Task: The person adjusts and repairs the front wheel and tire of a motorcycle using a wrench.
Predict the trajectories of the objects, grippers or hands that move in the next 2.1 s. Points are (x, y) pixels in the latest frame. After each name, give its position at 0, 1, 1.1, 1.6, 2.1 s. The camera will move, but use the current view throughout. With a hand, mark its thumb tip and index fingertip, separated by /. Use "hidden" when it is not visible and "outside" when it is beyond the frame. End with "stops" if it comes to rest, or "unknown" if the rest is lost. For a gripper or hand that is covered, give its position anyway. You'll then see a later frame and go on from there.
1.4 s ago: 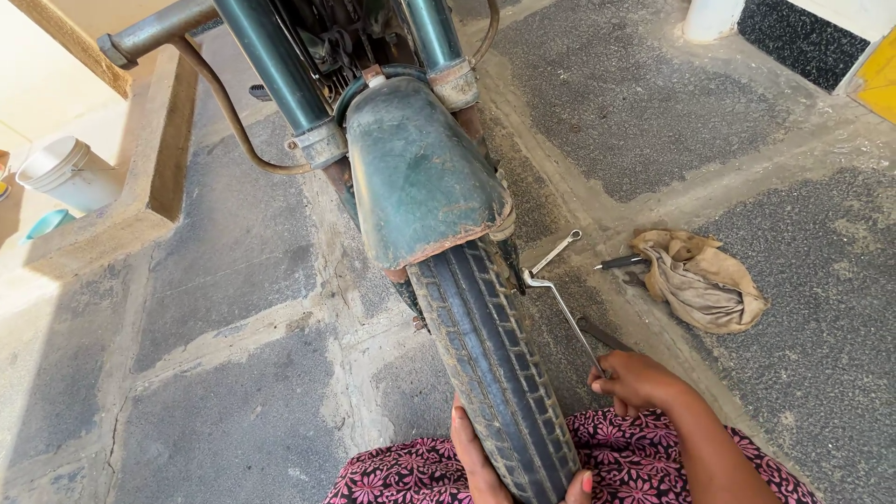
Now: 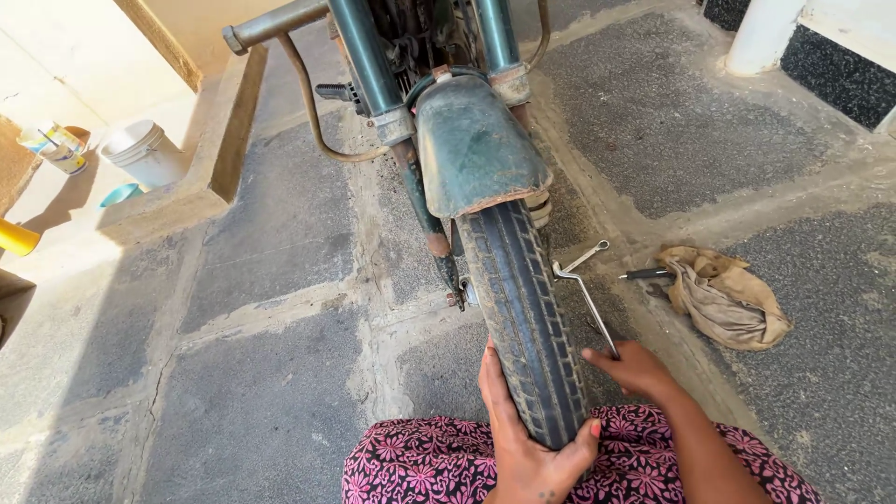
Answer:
long silver offset ring wrench: (591, 305) (589, 303) (587, 301) (588, 301) (604, 293)
right hand: (584, 353)/(607, 374) (589, 333)/(602, 351) (587, 333)/(601, 358) (594, 328)/(603, 349) (604, 324)/(614, 350)

